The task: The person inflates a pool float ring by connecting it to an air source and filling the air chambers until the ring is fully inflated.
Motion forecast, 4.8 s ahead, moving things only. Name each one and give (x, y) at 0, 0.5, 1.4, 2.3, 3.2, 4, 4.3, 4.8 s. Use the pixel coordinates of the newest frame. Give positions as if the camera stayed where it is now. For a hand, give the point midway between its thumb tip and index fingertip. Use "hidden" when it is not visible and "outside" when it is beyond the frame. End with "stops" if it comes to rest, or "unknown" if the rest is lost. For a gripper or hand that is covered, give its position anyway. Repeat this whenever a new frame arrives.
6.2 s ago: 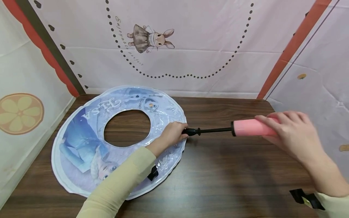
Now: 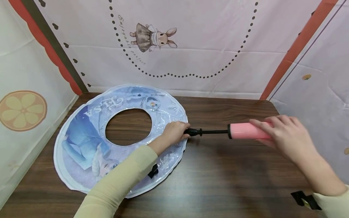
pink hand air pump: (243, 131) (215, 133) (252, 127) (220, 128) (211, 128) (252, 129) (219, 130) (214, 131)
right hand: (252, 130) (223, 133) unknown

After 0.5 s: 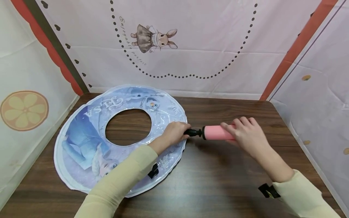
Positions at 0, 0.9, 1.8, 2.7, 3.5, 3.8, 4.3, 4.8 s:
pink hand air pump: (215, 133) (252, 127) (220, 128) (211, 128) (251, 129) (219, 130) (214, 131) (253, 128)

